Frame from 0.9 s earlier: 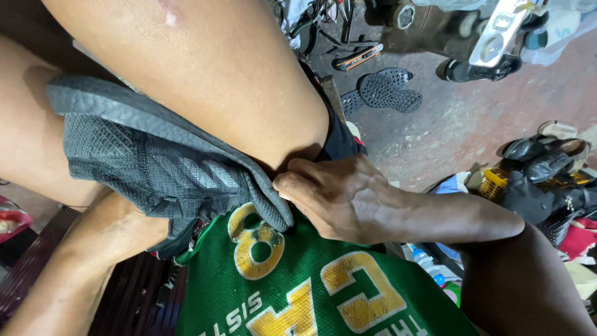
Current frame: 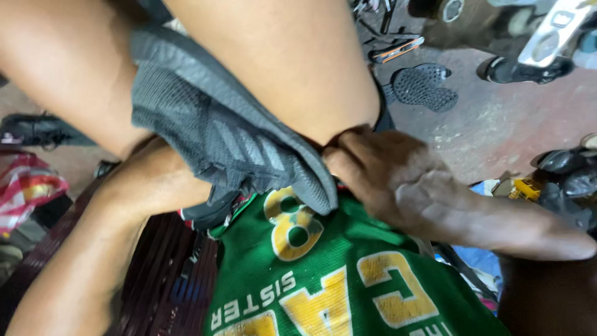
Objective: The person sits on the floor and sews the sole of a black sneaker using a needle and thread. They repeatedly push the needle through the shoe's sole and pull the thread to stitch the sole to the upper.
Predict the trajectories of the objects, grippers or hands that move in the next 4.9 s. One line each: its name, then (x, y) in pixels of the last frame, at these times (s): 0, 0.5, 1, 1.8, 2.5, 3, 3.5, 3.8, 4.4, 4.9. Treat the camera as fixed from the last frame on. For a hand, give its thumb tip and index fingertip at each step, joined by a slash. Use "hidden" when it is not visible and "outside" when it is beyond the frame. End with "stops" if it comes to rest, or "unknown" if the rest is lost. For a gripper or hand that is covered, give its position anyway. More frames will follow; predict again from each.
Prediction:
black knit sneaker with gray stripes: (224, 131) (223, 135) (222, 130) (218, 123) (218, 124) (214, 124) (208, 122) (211, 120) (219, 125) (218, 127)
stitching awl needle: hidden (339, 167) (341, 159) (382, 145) (448, 161) (406, 166) (379, 170) (366, 172) (356, 173) (347, 168)
black sewing thread: hidden hidden hidden (349, 151) (346, 165) (352, 198) (353, 194) (350, 192) (196, 166) (146, 158)
left hand: (228, 166)/(232, 158) (214, 172)/(215, 168) (220, 172)/(224, 163) (316, 211)/(292, 181) (331, 179)/(346, 96) (355, 208)/(346, 100) (357, 204)/(343, 97) (358, 199)/(348, 88) (190, 187)/(180, 171) (14, 148)/(28, 165)
right hand: (335, 179)/(330, 157) (341, 173)/(363, 156) (344, 164)/(387, 152) (380, 153)/(418, 144) (422, 184)/(422, 191) (358, 141)/(364, 141) (560, 48)/(559, 41) (381, 168)/(363, 148) (329, 207)/(330, 147) (308, 193)/(316, 149)

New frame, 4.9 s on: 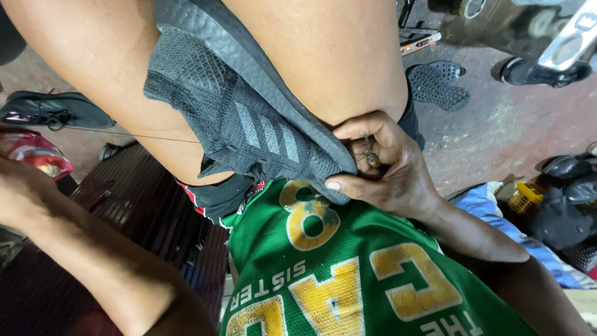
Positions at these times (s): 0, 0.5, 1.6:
stitching awl needle: (372, 159) (385, 165) (431, 140)
left hand: (26, 121)/(40, 140) (222, 157)/(211, 144) (233, 147)/(244, 136)
right hand: (330, 183)/(341, 138) (362, 199)/(367, 122) (449, 116)/(437, 130)

